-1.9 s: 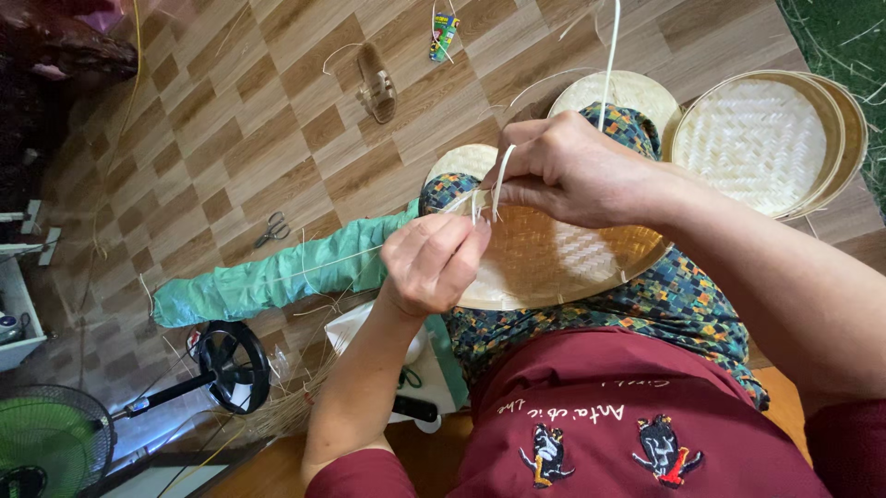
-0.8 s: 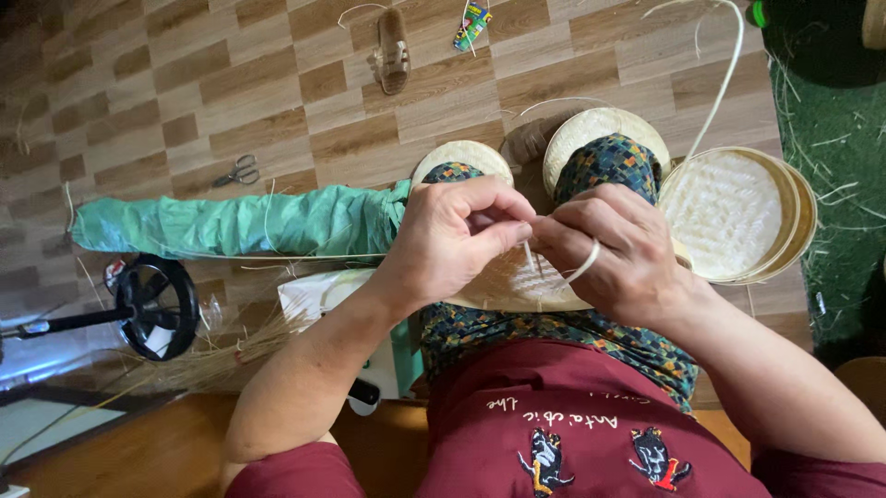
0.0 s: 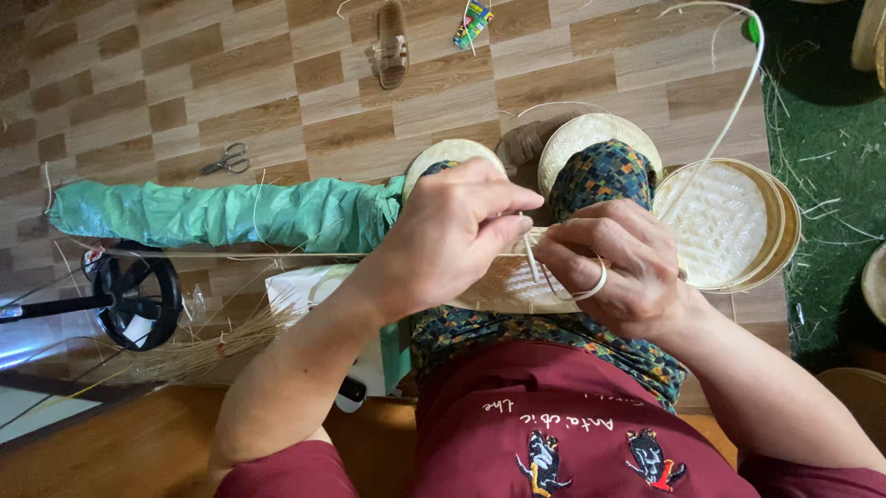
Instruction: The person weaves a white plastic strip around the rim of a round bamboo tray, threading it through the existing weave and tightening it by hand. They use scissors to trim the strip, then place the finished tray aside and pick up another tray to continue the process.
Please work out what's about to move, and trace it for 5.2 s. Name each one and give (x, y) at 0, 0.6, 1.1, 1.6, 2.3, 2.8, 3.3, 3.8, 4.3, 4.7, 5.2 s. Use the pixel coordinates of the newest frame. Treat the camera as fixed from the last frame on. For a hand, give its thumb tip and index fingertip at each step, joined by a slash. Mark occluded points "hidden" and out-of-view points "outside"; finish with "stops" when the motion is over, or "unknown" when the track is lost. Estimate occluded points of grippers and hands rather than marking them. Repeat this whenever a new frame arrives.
round woven bamboo tray: (547, 271) (541, 272) (540, 267) (541, 267) (543, 254) (548, 251) (548, 254) (547, 253) (540, 255) (532, 256) (531, 257)
white plastic strip: (565, 284) (564, 278) (547, 253) (545, 253) (529, 214) (529, 215) (528, 221) (524, 206) (529, 223) stops
left hand: (522, 223)/(535, 202) (541, 223)/(537, 220) (537, 261)/(540, 255) (541, 279)/(528, 284) (488, 218)/(491, 199) (500, 210)/(487, 209) (501, 217)/(498, 202) (497, 199)/(495, 195) (500, 212)/(499, 196) (508, 226)/(506, 212) (542, 251)/(529, 246)
right hand: (550, 268)/(540, 248) (552, 255)/(540, 242) (551, 243)/(547, 232) (561, 247)/(550, 234) (563, 217)/(557, 205) (571, 212)/(559, 206) (573, 222)/(554, 212) (562, 220)/(533, 188) (531, 220)/(538, 211) (540, 211)/(544, 208) (544, 215)/(548, 214)

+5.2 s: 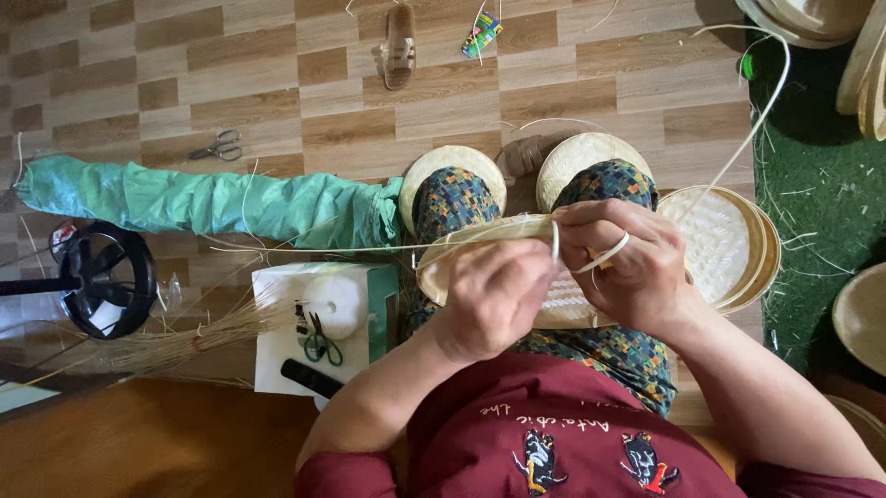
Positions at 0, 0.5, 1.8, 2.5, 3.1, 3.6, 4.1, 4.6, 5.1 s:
white plastic strip: (556, 243) (561, 231) (554, 265) (554, 282) (570, 296) (558, 298) (552, 300) (549, 317) (561, 307)
left hand: (562, 268)/(552, 263) (558, 233)/(547, 227) (536, 256)/(546, 273) (542, 274)/(545, 282) (552, 267)/(562, 266) (542, 258)/(549, 258) (546, 265)/(553, 261) (544, 291)/(560, 274) (549, 283)/(543, 275)
right hand: (563, 234)/(568, 234) (554, 243)/(569, 246) (546, 259)/(563, 258) (544, 258)/(559, 251) (549, 261)/(567, 250) (553, 268)/(561, 255) (563, 267)/(551, 237) (557, 267)/(551, 245) (566, 259)/(573, 234)

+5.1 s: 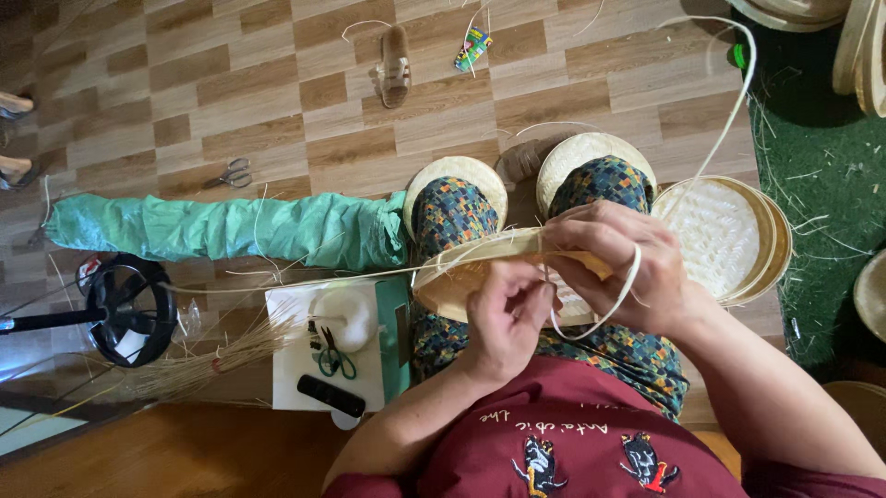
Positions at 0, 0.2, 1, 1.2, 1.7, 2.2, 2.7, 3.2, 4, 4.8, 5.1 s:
round woven bamboo tray: (545, 277) (545, 278) (546, 279) (545, 280) (545, 285) (543, 285) (542, 286) (549, 299) (556, 303) stops
white plastic strip: (554, 307) (556, 308) (552, 326) (548, 328) (571, 303) (564, 319) (546, 337) (550, 251) (548, 247) (539, 264) (554, 277)
left hand: (542, 285)/(536, 278) (549, 302)/(557, 289) (532, 316)/(540, 296) (528, 330)/(542, 305) (525, 313)/(529, 299) (517, 313)/(521, 296) (521, 328)/(540, 316) (530, 255)/(521, 261) (538, 277)/(522, 277) (485, 304)/(492, 296) (280, 292)/(304, 276)
right hand: (553, 258)/(556, 232) (565, 262)/(565, 244) (532, 267)/(530, 247) (538, 272)/(533, 254) (548, 270)/(546, 251) (538, 282)/(537, 267) (546, 299)/(551, 290) (549, 337)/(544, 321) (537, 336)/(537, 310) (539, 334)/(543, 314) (548, 331)/(553, 312)

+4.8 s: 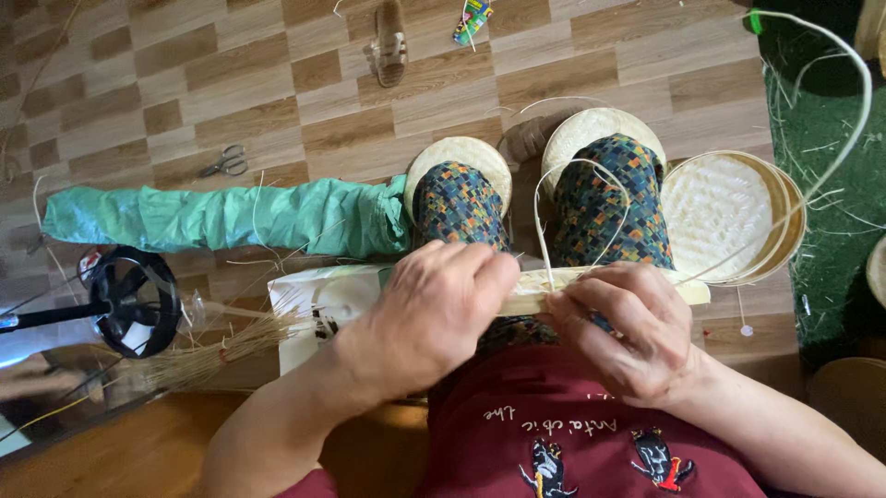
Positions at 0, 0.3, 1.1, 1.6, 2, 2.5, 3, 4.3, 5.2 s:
round woven bamboo tray: (565, 290) (564, 292) (567, 295) (569, 290) (570, 291) (577, 288) (583, 287) (580, 305) (572, 313)
white plastic strip: (547, 249) (563, 262) (554, 301) (552, 297) (553, 297) (559, 294) (566, 289) (554, 313) (548, 322)
left hand: (492, 291)/(498, 283) (281, 287)/(305, 270) (476, 331)/(469, 313) (458, 316)/(462, 296) (454, 314)/(472, 296) (550, 315)/(553, 278) (562, 304)/(560, 273) (553, 332)/(547, 300) (480, 356)/(482, 332)
right hand: (547, 320)/(552, 300) (557, 317)/(562, 299) (564, 324)/(566, 299) (569, 313)/(566, 283) (570, 319)/(571, 283) (583, 308)/(596, 303) (614, 325)/(598, 294) (615, 276)/(581, 246) (555, 350)/(558, 315)

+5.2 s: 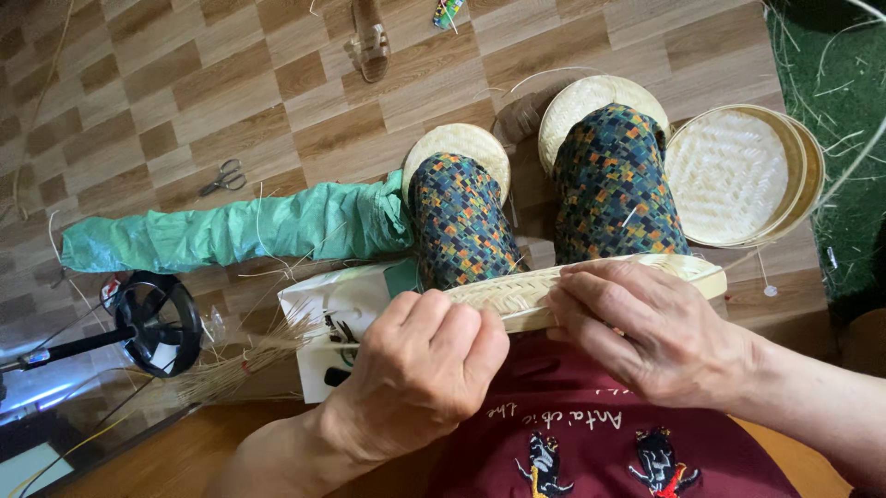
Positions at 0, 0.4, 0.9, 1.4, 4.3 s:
round woven bamboo tray: (570, 293) (546, 272) (552, 232) (553, 227) (607, 201)
white plastic strip: (547, 304) (548, 272) (549, 179) (550, 169) (441, 233)
left hand: (481, 346)/(480, 322) (462, 294)/(471, 266) (434, 256)/(434, 237) (425, 223)/(439, 209) (352, 319)/(334, 319)
right hand: (559, 331)/(556, 297) (565, 290)/(570, 260) (564, 190)/(567, 179) (563, 185)/(561, 168) (644, 142)/(642, 119)

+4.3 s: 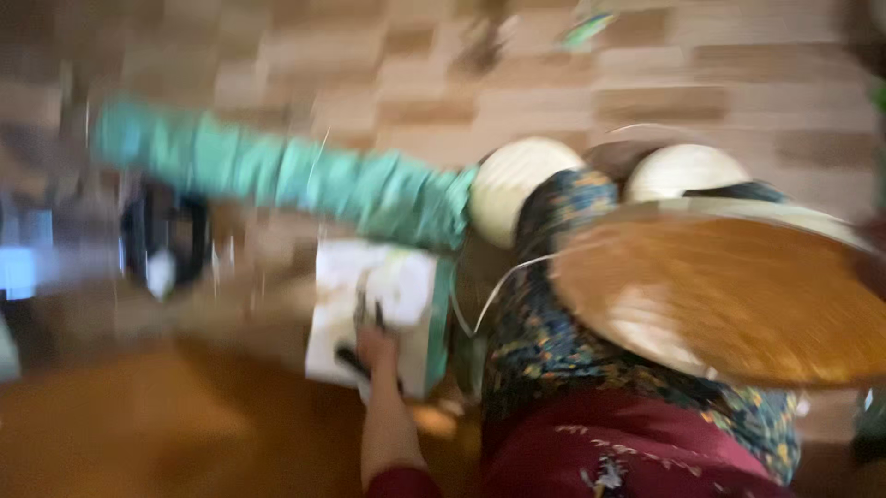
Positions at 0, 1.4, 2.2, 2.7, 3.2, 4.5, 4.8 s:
round woven bamboo tray: (727, 290) (696, 339) (704, 331) (691, 364) (704, 408) (693, 360) (690, 333)
white plastic strip: (533, 263) (691, 302) (830, 170) (765, 210) (801, 262) (727, 264) (651, 171)
green-handled scissors: (368, 313) (559, 322) (638, 284) (629, 288) (716, 326) (670, 282) (478, 290)
left hand: (387, 310)/(367, 304) (531, 353)/(519, 322) (597, 291)/(616, 250) (623, 335)/(643, 271) (729, 384)/(732, 346) (697, 335)/(693, 300) (468, 311)/(481, 250)
right hand: (794, 250)/(795, 226) (702, 344)/(700, 284) (625, 380)/(624, 343) (596, 447)/(598, 395) (686, 492)/(716, 473) (724, 389)/(752, 362) (734, 360)/(763, 338)

